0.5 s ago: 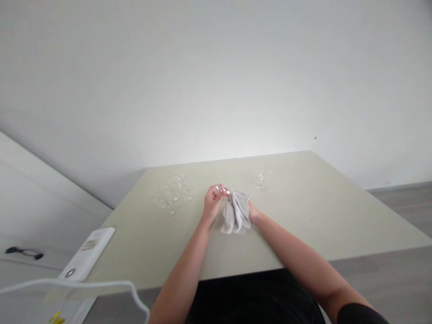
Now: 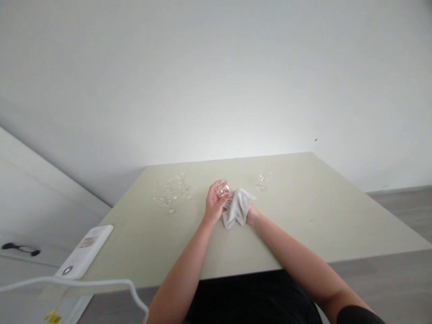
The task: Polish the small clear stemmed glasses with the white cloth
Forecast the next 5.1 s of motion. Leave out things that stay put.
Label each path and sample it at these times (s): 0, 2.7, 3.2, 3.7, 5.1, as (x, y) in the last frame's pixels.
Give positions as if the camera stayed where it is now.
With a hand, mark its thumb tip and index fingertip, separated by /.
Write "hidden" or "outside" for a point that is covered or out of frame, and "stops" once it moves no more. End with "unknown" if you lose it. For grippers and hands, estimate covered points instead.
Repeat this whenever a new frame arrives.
white cloth: hidden hidden hidden (239, 201) (241, 215)
small clear stemmed glass: (225, 193) (263, 186) stops
small clear stemmed glass: (184, 190) (184, 190) (186, 191) (198, 185) (217, 188)
left hand: (228, 195)/(220, 182) (203, 188)/(191, 183) (196, 186)/(180, 189) (209, 185)/(199, 186) (223, 191)/(216, 189)

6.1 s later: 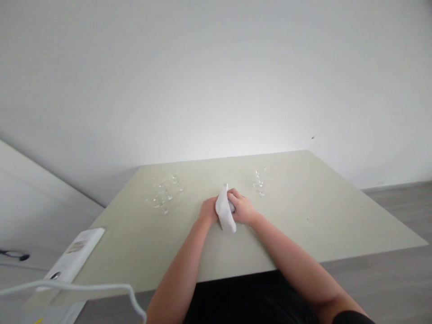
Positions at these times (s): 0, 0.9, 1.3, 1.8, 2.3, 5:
white cloth: (225, 210) (238, 199) (224, 204) (225, 205) hidden (230, 210)
right hand: (226, 211)/(224, 200) (231, 195)/(227, 198) (227, 203)/(224, 194) (226, 207)/(222, 197) unknown

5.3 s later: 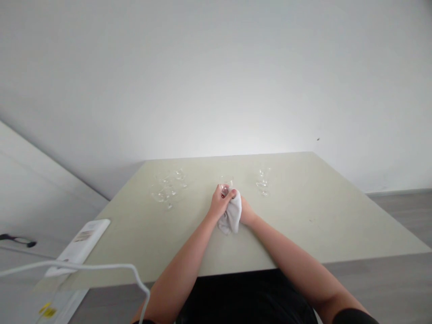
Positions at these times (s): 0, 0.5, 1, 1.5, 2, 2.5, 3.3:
white cloth: (232, 212) (238, 210) (236, 210) (234, 210) (234, 214) (237, 206) (238, 236)
left hand: (235, 191)/(229, 188) (222, 184)/(225, 182) (221, 184)/(226, 181) (224, 185)/(227, 184) (229, 189)/(229, 185) (213, 182)/(220, 178) (229, 188)/(223, 177)
right hand: (225, 206)/(222, 200) (231, 203)/(231, 204) unknown

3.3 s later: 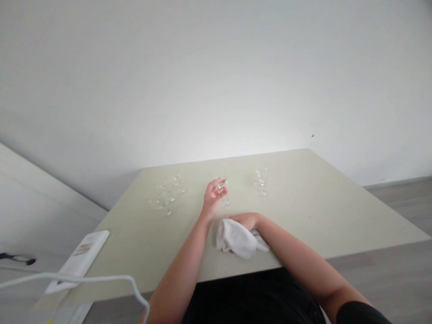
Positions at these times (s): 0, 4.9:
small clear stemmed glass: (222, 190) (265, 193)
small clear stemmed glass: (178, 182) (224, 200)
left hand: (227, 191)/(220, 180) (227, 195)/(228, 194)

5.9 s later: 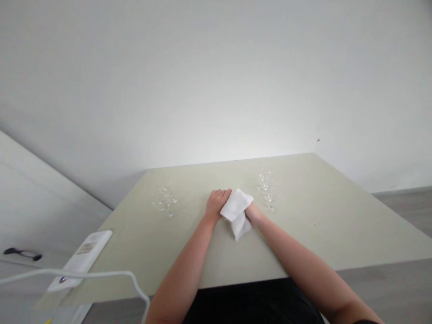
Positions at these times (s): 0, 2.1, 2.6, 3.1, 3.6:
small clear stemmed glass: hidden (228, 197) (234, 201) stops

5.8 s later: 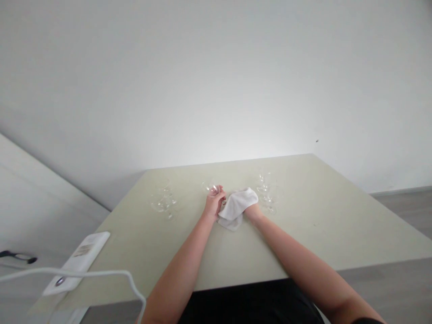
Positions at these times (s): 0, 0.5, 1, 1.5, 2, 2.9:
white cloth: (236, 207) (236, 213) (233, 218) (232, 220) (232, 219) hidden
small clear stemmed glass: (214, 191) (226, 193) stops
left hand: (226, 193)/(222, 189) (235, 198)/(233, 190) (225, 192)/(229, 188) (226, 189)/(227, 187) (223, 188)/(225, 187) (226, 191)/(228, 186)
right hand: (233, 196)/(230, 200) (233, 202)/(232, 199) (228, 210)/(228, 210) stops

